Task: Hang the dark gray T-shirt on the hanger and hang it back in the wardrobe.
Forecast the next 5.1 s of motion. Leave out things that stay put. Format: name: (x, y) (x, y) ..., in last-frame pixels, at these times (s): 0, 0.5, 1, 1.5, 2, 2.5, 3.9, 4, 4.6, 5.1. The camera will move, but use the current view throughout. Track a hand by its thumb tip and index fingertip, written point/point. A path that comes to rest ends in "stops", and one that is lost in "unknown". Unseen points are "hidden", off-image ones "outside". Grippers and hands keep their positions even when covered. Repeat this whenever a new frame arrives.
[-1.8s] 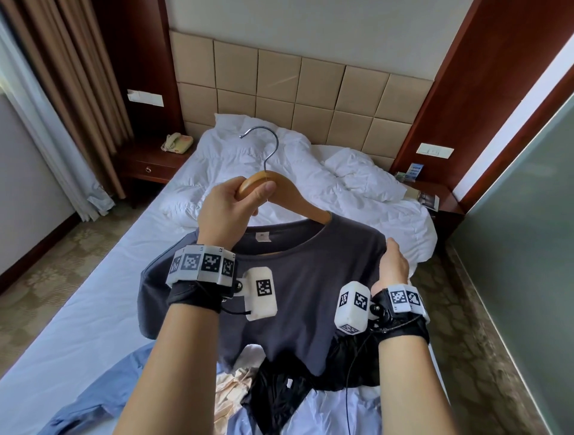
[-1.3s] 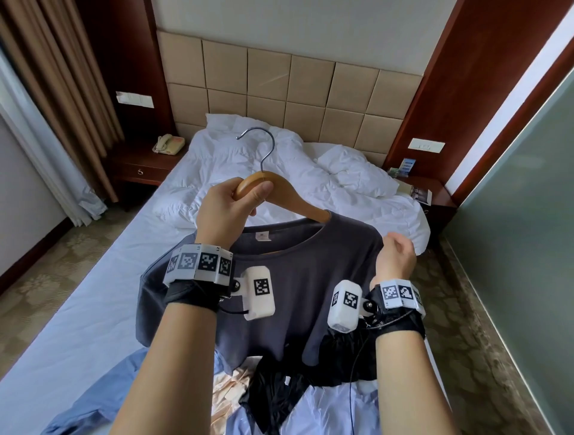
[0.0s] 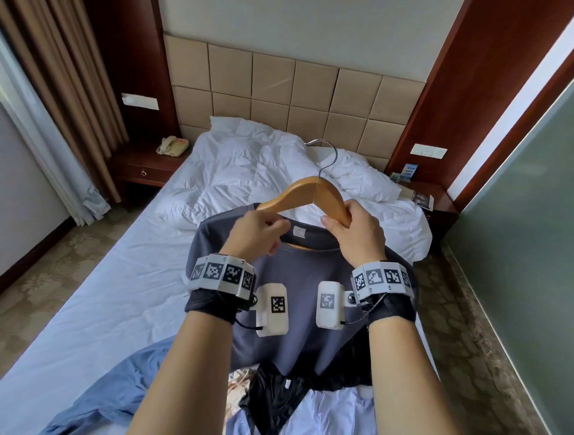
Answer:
dark gray T-shirt: (301, 291) (305, 285) (305, 289) (305, 301) (346, 310) outside hidden hidden hidden hidden
wooden hanger: (314, 190) (311, 193) (324, 191) (332, 191) (401, 169) outside hidden hidden hidden hidden
left hand: (287, 221)/(286, 231) (286, 219)/(290, 224) (243, 200)/(246, 203) (285, 187)/(280, 211) (419, 169)/(386, 176) outside unknown
right hand: (324, 214)/(337, 216) (322, 218)/(336, 221) (332, 218)/(344, 218) (338, 220)/(348, 217) (415, 216)/(423, 207) outside unknown

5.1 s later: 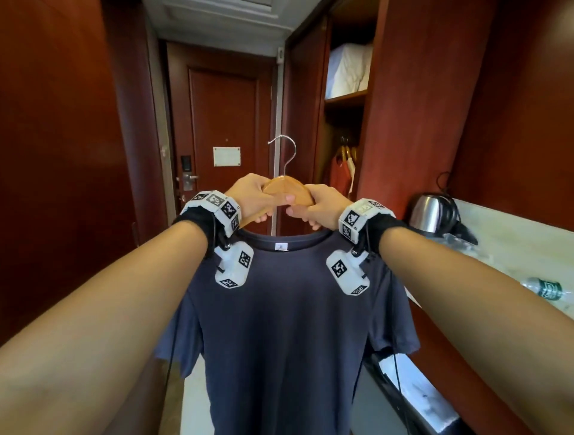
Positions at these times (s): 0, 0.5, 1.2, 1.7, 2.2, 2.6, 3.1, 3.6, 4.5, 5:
dark gray T-shirt: (283, 332) (276, 230) (302, 195) (316, 185) (338, 192) (357, 200) (352, 192) (345, 181) (347, 178) (349, 174)
wooden hanger: (286, 188) (286, 165) (304, 156) (332, 158) (357, 166) (370, 176) (368, 166) (361, 154) (360, 149) (355, 144)
red top on a hanger: (339, 175) (339, 175) (339, 175) (339, 175) (339, 175) (331, 191) (335, 191) (333, 187) (337, 189) (337, 188)
cream top on a hanger: hidden (348, 172) (348, 172) (348, 172) (348, 172) (353, 185) (355, 184) (349, 186) (354, 186) (355, 187)
left hand: (294, 195)/(281, 203) (288, 168)/(284, 173) (304, 159)/(297, 164) (330, 162)/(324, 166) (350, 167)/(348, 169) (358, 167)/(360, 165) (357, 163)/(356, 164) (353, 161)/(351, 160) (350, 156)/(351, 155) (348, 137)/(346, 133)
right hand: (286, 208)/(294, 206) (285, 175)/(290, 177) (305, 157)/(310, 165) (331, 156)/(334, 164) (355, 164)/(362, 171) (368, 175)/(376, 180) (367, 164)/(374, 171) (360, 153)/(365, 160) (358, 147)/(363, 152) (355, 145)/(360, 147)

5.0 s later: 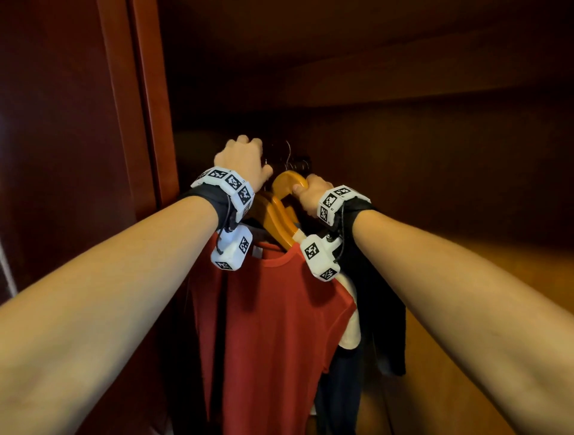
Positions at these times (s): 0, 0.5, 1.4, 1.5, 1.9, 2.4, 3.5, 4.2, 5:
dark gray T-shirt: (368, 327) (361, 331) (349, 347) (357, 339) (369, 338) (343, 349) stops
wooden hanger: (288, 182) (280, 195) (293, 200) (294, 198) (312, 213) hidden hidden hidden hidden
wooden hanger: hidden hidden hidden hidden hidden (301, 200) (293, 194) (332, 182) outside
red top on a hanger: (274, 332) (274, 332) (274, 332) (274, 332) (276, 326) (268, 330) (274, 330) (261, 335) outside
cream top on a hanger: (351, 323) (351, 323) (351, 323) (351, 323) (356, 324) (331, 333) (332, 342) (321, 340) hidden
left hand: (271, 164)/(258, 150) (265, 178)/(253, 170) (266, 181)/(252, 163) (268, 179)/(252, 160) (301, 198)/(302, 192) (297, 237)/(293, 229) (301, 240)/(297, 240) (318, 205)/(313, 205) outside
right hand: (291, 184)/(302, 188) (284, 199)/(299, 194) (308, 242)/(311, 233) (310, 230)/(316, 231) (316, 228)/(320, 224) (311, 235)/(315, 241) (315, 218)/(327, 226) (351, 207)/(379, 220) outside

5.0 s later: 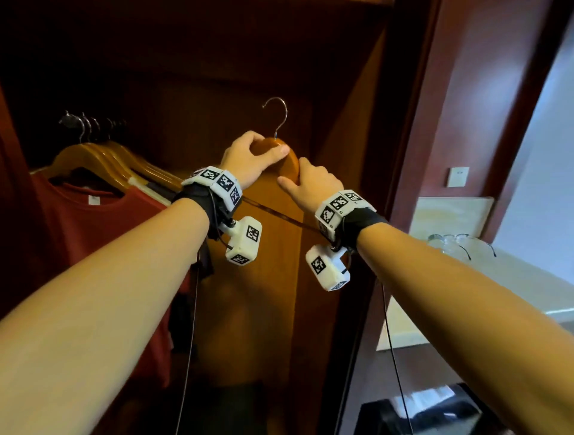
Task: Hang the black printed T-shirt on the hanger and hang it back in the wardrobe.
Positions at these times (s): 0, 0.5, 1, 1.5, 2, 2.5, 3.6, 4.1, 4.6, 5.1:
wooden hanger: (278, 155) (321, 205) (418, 374) outside outside outside outside outside hidden hidden
left hand: (284, 145)/(268, 142) (327, 196)/(315, 197) (406, 339)/(399, 357) outside outside outside outside outside unknown
right hand: (279, 176)/(295, 170) (315, 204)/(324, 212) (432, 351)/(425, 379) outside outside outside outside outside unknown

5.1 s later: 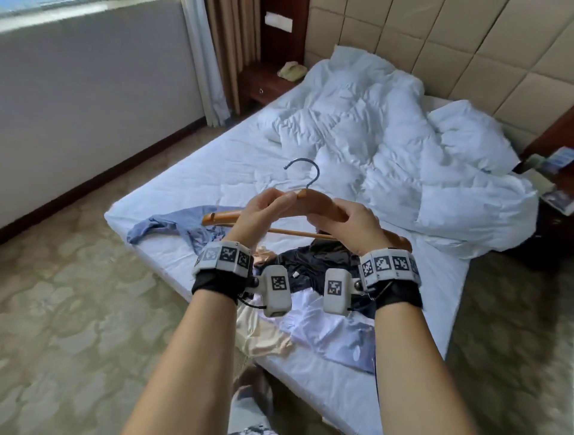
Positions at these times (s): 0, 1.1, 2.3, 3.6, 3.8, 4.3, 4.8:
wooden hanger: (308, 203) (382, 231) (370, 238) (428, 93) (447, 52) (458, 50) (449, 49)
black printed T-shirt: (334, 251) (334, 251) (348, 228) (371, 155) (379, 139) (367, 123) (358, 119)
left hand: (294, 195)/(291, 207) (332, 226)/(331, 230) (337, 239)/(338, 236) (389, 116)/(386, 113) (372, 127)/(372, 122) (364, 55)/(361, 71) (350, 51)/(355, 57)
right hand: (307, 214)/(315, 213) (374, 237)/(378, 242) (364, 244)/(366, 243) (409, 106)/(411, 110) (422, 70)/(426, 73) (428, 63)/(437, 78) (425, 68)/(436, 68)

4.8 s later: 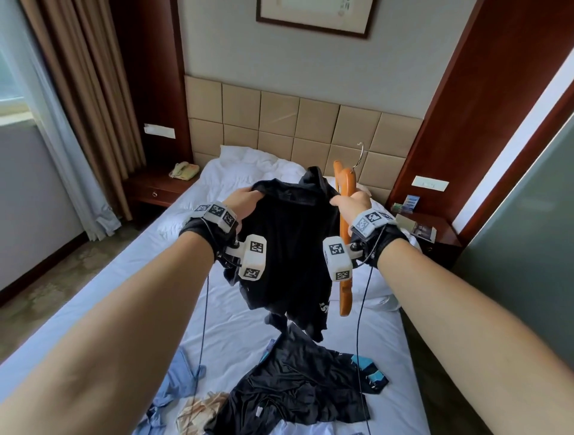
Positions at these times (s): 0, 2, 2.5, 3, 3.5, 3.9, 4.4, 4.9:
wooden hanger: (346, 184) (312, 205) (300, 202) (308, 185) (315, 191) (294, 205) (280, 196) (296, 199)
black printed T-shirt: (289, 247) (284, 254) (264, 251) (277, 279) (282, 272) (265, 272) (286, 297) (280, 285)
left hand: (265, 193)/(271, 196) (253, 188)/(257, 196) (232, 182)/(246, 187) (286, 244)/(279, 247) (266, 205)/(273, 204) (251, 194)/(259, 193) (267, 222)/(271, 216) (279, 213)/(277, 219)
right hand: (333, 199)/(341, 197) (292, 227)/(297, 219) (282, 222)/(290, 225) (285, 199)/(294, 205) (297, 212)/(298, 211) (282, 226)/(287, 223) (273, 216)/(280, 217) (291, 219)/(296, 219)

